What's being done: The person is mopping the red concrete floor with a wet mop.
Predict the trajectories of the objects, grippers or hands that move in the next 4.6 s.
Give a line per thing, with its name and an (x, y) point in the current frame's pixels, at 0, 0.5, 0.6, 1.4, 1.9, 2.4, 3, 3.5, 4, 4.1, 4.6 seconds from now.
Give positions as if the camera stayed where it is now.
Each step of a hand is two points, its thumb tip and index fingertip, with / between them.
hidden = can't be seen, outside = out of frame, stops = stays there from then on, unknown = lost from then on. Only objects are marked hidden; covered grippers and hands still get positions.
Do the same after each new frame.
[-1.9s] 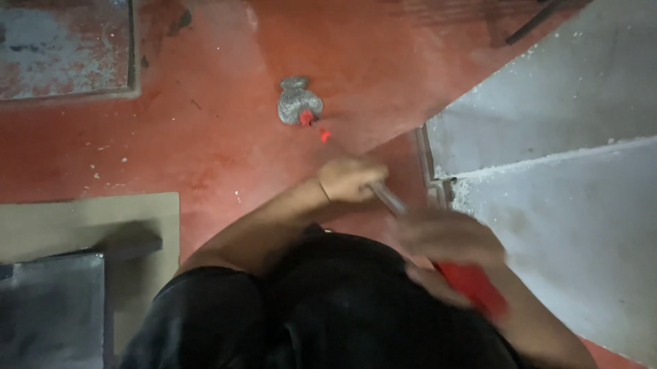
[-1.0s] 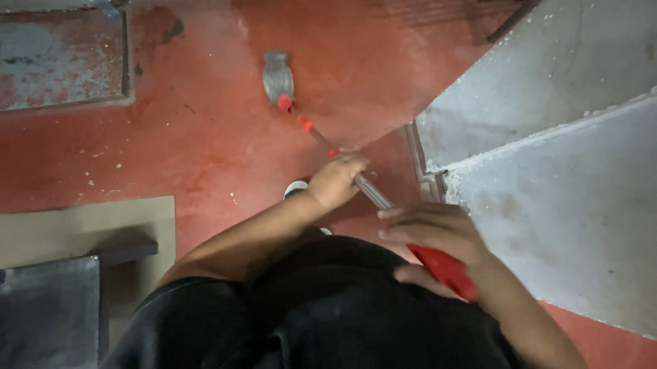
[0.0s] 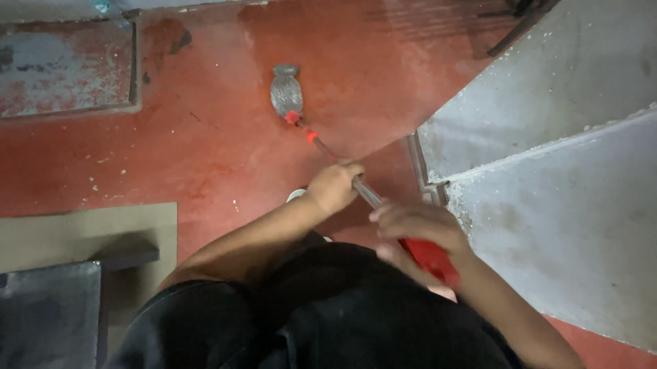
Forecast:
string mop with red and steel handle: (358, 183) (324, 160) (324, 155) (370, 225) (318, 185) (387, 236) (319, 186) (382, 222) (323, 210) (312, 198) (353, 208)
left hand: (355, 183)/(359, 178) (329, 161)/(332, 157) (326, 159)/(327, 153) (370, 226)/(379, 215) (324, 180)/(325, 176) (384, 235)/(400, 217) (327, 180)/(330, 169) (385, 219)/(392, 202) (329, 203)/(332, 193) (316, 194)/(317, 185) (354, 205)/(359, 187)
right hand: (376, 240)/(383, 232) (328, 223)/(343, 215) (330, 223)/(339, 211) (422, 340)/(435, 322) (342, 259)/(349, 241) (487, 352)/(490, 328) (343, 259)/(358, 253) (494, 315)/(493, 300) (367, 305)/(398, 285) (349, 286)/(371, 271) (426, 301)/(424, 278)

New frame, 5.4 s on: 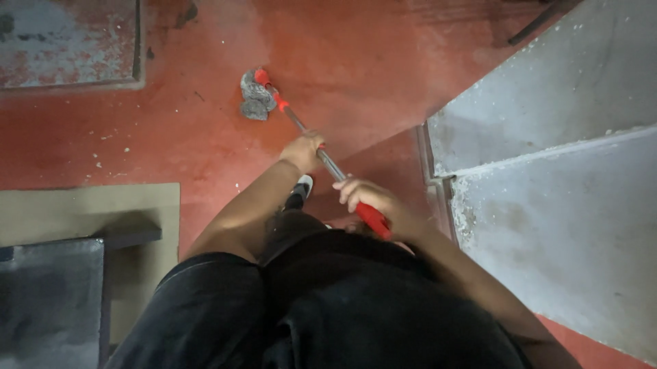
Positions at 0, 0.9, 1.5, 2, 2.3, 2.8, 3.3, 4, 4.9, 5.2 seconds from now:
string mop with red and steel handle: (322, 155) (330, 153) (369, 164) (331, 124) (330, 88) (429, 170) (357, 144) (200, 146) (392, 181) (351, 173)
left hand: (322, 155)/(324, 147) (332, 155)/(332, 145) (374, 169)/(376, 155) (352, 129)/(344, 120) (338, 97)/(339, 98) (419, 175)/(415, 158) (353, 155)/(358, 153) (215, 159)/(209, 152) (371, 178)/(373, 173) (349, 179)/(351, 180)
right hand: (348, 230)/(354, 212) (336, 223)/(351, 208) (420, 255)/(428, 215) (344, 178)/(364, 166) (349, 120)/(361, 112) (632, 297)/(620, 280) (583, 214)/(551, 198) (241, 151)/(234, 142) (554, 302)/(544, 303) (480, 246)/(473, 254)

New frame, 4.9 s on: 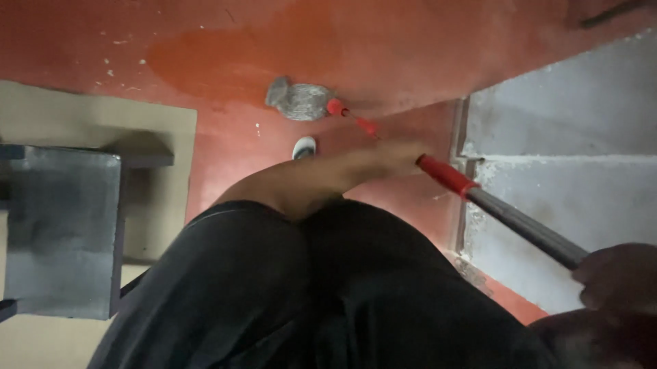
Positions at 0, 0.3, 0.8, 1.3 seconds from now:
string mop with red and steel handle: (443, 174) (421, 170) (313, 113) (312, 118)
left hand: (426, 170)/(427, 164) (403, 168)/(403, 169) (303, 121)/(306, 119) (300, 133)/(296, 122)
right hand: (589, 318)/(574, 315) (600, 297)/(580, 298) (417, 178)/(417, 168) (420, 155)/(419, 151)

